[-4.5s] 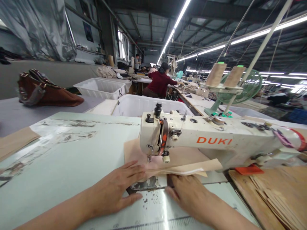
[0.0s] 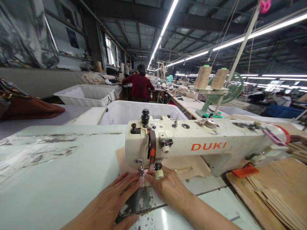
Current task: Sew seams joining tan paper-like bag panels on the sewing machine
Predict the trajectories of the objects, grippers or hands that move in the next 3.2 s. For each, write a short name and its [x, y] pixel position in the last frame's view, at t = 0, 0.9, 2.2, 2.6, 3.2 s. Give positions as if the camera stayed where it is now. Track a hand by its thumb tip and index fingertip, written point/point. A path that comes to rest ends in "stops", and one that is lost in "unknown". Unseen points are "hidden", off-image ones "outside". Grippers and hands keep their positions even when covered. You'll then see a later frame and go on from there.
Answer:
tan bag panel with zipper: [166, 167] [167, 167] outside outside outside
right hand: [149, 181]/[145, 180] [149, 180]/[146, 181] outside outside outside

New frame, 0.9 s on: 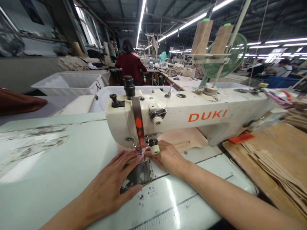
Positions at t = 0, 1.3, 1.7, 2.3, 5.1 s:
tan bag panel with zipper: [166, 143] [188, 199] [192, 221] [183, 202] [170, 160]
right hand: [148, 156]/[146, 158] [161, 215]/[156, 217] outside outside [143, 187]/[146, 189]

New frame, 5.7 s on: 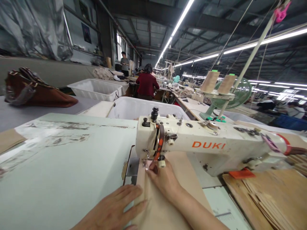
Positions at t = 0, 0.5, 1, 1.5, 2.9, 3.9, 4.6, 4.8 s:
tan bag panel with zipper: [170, 192] [170, 198] [172, 182] [169, 171] [160, 205] [175, 183] [177, 180] [178, 181]
left hand: [137, 224]/[148, 205] [136, 226]/[148, 205] [137, 219]/[150, 200] [138, 198]/[150, 178] [138, 185]/[146, 172] [136, 188]/[145, 170] [136, 187]/[145, 168] [136, 185]/[145, 168]
right hand: [151, 170]/[150, 169] [150, 161]/[151, 157] [155, 183]/[146, 173] [154, 178]/[145, 172] unknown

